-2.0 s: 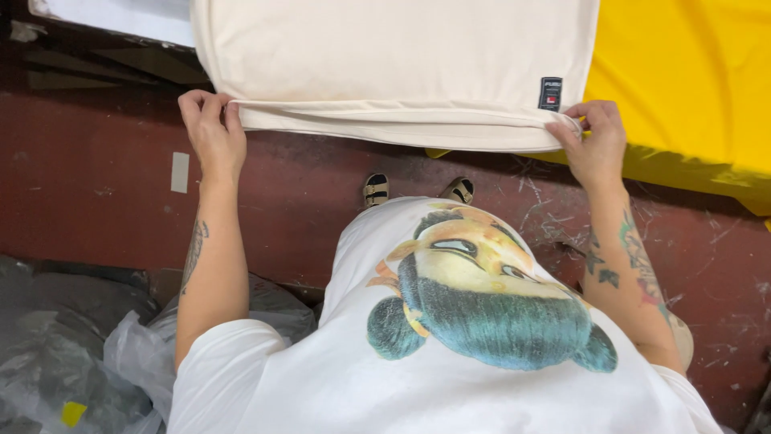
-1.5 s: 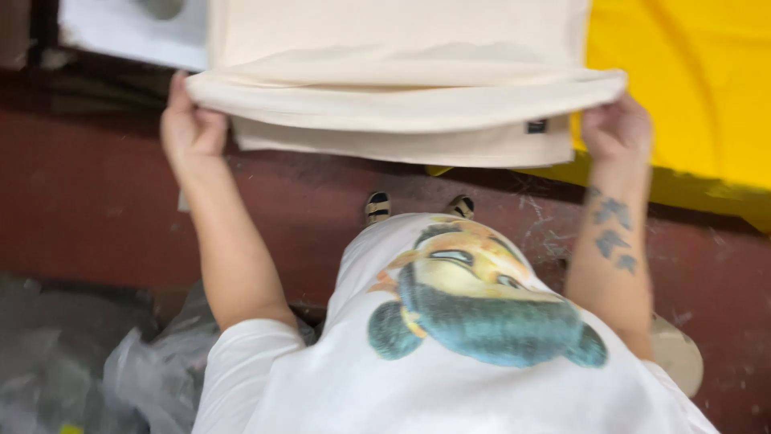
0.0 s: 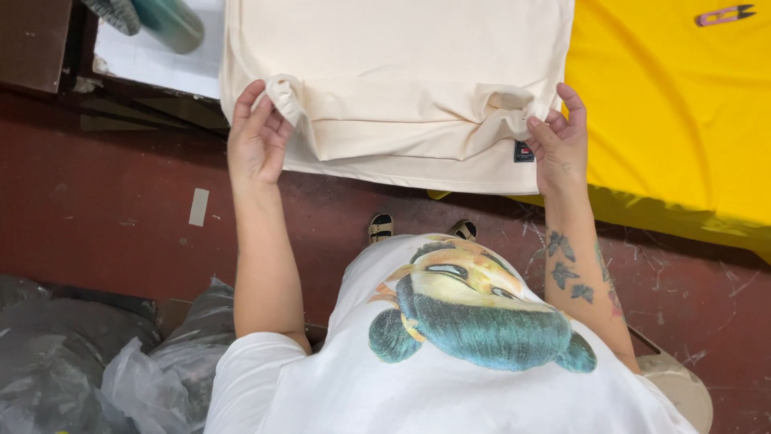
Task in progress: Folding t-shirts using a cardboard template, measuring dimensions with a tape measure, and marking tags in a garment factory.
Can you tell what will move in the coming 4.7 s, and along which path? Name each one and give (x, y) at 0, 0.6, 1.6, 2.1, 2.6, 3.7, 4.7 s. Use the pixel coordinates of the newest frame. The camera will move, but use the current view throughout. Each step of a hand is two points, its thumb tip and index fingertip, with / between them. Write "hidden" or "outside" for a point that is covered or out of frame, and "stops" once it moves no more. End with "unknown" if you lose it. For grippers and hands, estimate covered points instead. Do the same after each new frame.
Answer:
cream FUBU t-shirt: (398, 54) (401, 53) (373, 100) (400, 61) (377, 60) (374, 77) (385, 69)
left hand: (269, 100)/(259, 85) (236, 116)/(211, 97) (221, 239)/(227, 232) (406, 216)/(412, 208) (419, 244)/(422, 231) (432, 118)/(433, 110) (395, 72)/(406, 68)
right hand: (531, 118)/(560, 90) (546, 128)/(567, 98) (492, 260)/(479, 256) (499, 142)/(498, 131) (560, 36)/(577, 23) (511, 89)/(501, 86) (530, 77)/(513, 91)

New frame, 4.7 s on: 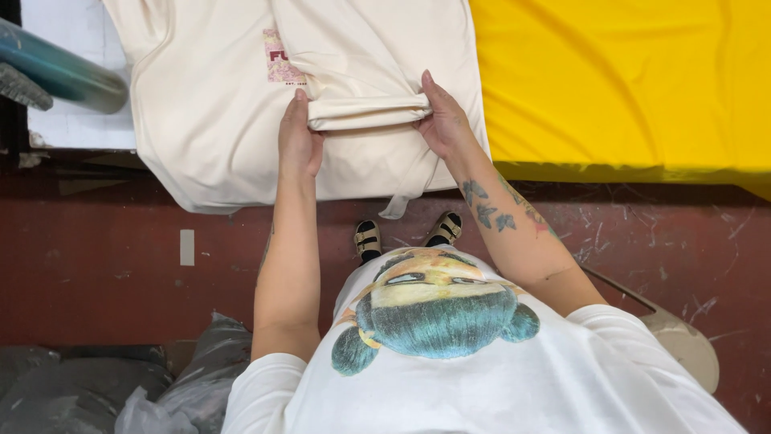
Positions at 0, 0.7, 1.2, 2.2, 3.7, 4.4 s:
cream FUBU t-shirt: (289, 90) (286, 83) (301, 65) (282, 61) (290, 67) (273, 54)
left hand: (302, 91)/(315, 84) (337, 114)/(327, 110) (117, 5)/outside (179, 120)/(173, 119) (150, 93)/(149, 83) (146, 99)/(140, 89)
right hand: (427, 72)/(418, 88) (438, 76)/(441, 61) (375, 84)/(375, 72) (280, 124)/(286, 119) (276, 62)/(275, 58) (227, 49)/(240, 25)

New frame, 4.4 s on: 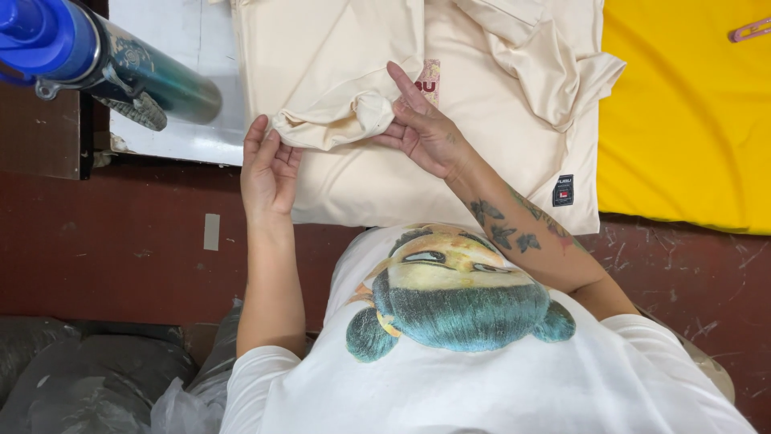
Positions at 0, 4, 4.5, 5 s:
cream FUBU t-shirt: (422, 102) outside outside outside
left hand: (276, 133)/(264, 119) outside unknown

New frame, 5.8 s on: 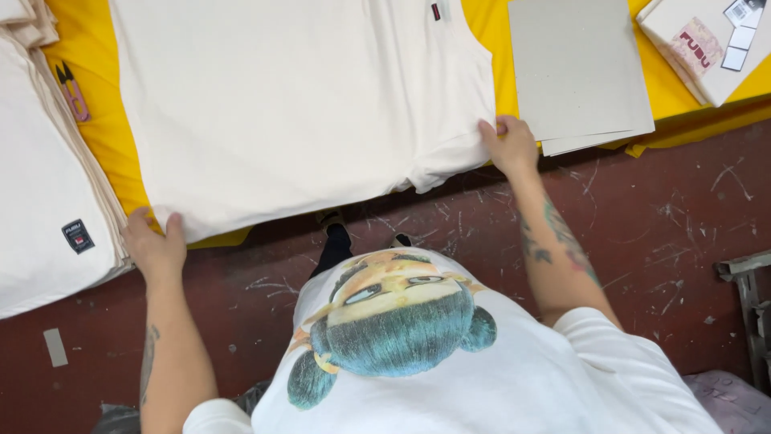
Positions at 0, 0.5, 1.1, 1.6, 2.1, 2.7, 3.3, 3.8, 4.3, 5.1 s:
cream FUBU t-shirt: (307, 90) (305, 98) (294, 97) (318, 98) (285, 81) (303, 56) (330, 58) (323, 60) (306, 66) (322, 58)
pink thread snips with black blades: (72, 93) (72, 93) (72, 93) (72, 93) (211, 99) (379, 107) (470, 151) (467, 151) (428, 158) (465, 87)
left hand: (173, 215)/(145, 209) (181, 227)/(171, 233) (185, 228)/(169, 229) (169, 203)/(149, 202) (97, 101)/(77, 73) (378, 120)/(388, 99) (467, 151)/(483, 146) (462, 152)/(480, 146) (434, 162)/(443, 142) (467, 93)/(468, 77)
right hand: (483, 122)/(495, 124) (469, 147)/(482, 138) (539, 172)/(530, 170) (491, 164)/(505, 159) (502, 170)/(502, 172) (479, 156)/(481, 158) (488, 156)/(487, 157) (509, 162)/(508, 163) (485, 69)/(490, 73) (505, 72)/(500, 75)

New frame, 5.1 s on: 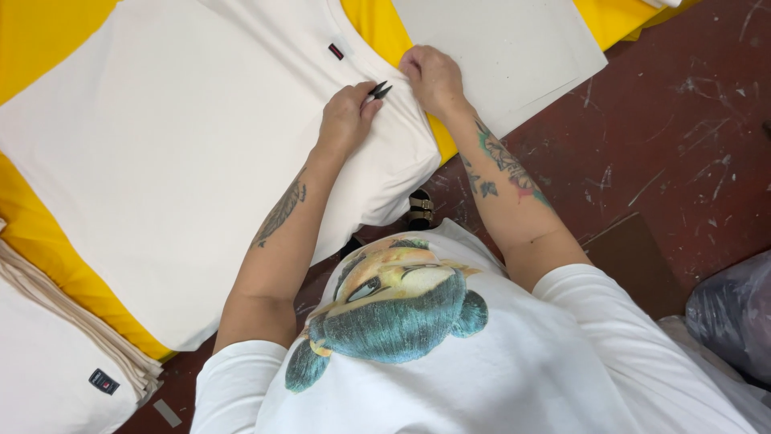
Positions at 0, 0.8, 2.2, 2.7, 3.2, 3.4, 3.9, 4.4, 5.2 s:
pink thread snips with black blades: (375, 94) (382, 96) (397, 89) (404, 87) (396, 91) (399, 91) (404, 92) (395, 87) (391, 87)
left hand: (377, 102)/(374, 83) (384, 103)/(380, 88) (398, 98)/(395, 84) (403, 94)/(400, 88) (395, 98)/(391, 90) (398, 98)/(393, 93) (404, 98)/(402, 91) (394, 95)/(393, 87) (390, 96)/(389, 85)
right hand: (407, 63)/(404, 69) (399, 98)/(395, 73) (425, 73)/(423, 82) (425, 68)/(422, 77) (431, 66)/(415, 68) (420, 92)/(414, 70) (417, 95)/(412, 70) (415, 98)/(414, 74) (417, 70)/(419, 79)

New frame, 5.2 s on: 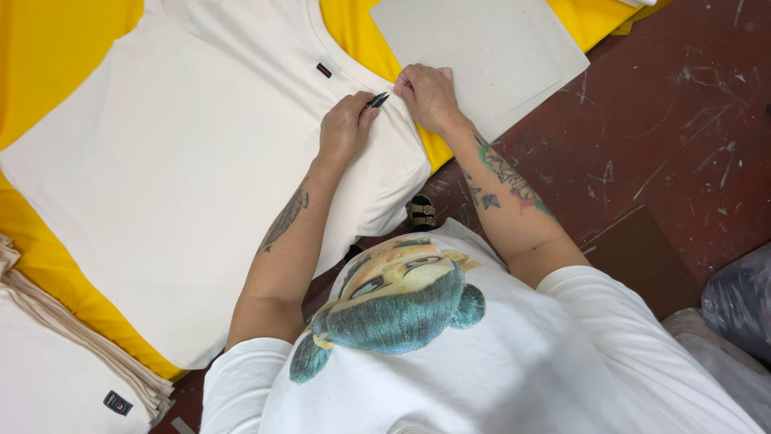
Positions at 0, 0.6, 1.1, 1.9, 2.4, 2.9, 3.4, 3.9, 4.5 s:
pink thread snips with black blades: (375, 101) (357, 94) (353, 92) (356, 91) (369, 92) (361, 89) (364, 99) (369, 98) (368, 93)
left hand: (374, 110)/(373, 99) (356, 102)/(356, 96) (354, 101)/(352, 95) (358, 99)/(355, 89) (371, 101)/(367, 88) (362, 97)/(361, 90) (366, 109)/(364, 94) (370, 106)/(367, 91) (367, 102)/(363, 85)
right hand: (398, 83)/(400, 91) (415, 70)/(407, 47) (380, 72)/(383, 81) (382, 64)/(383, 71) (383, 61)/(386, 68) (492, 9)/outside (386, 102)/(377, 80) (383, 93)/(377, 84) (383, 92)/(377, 83)

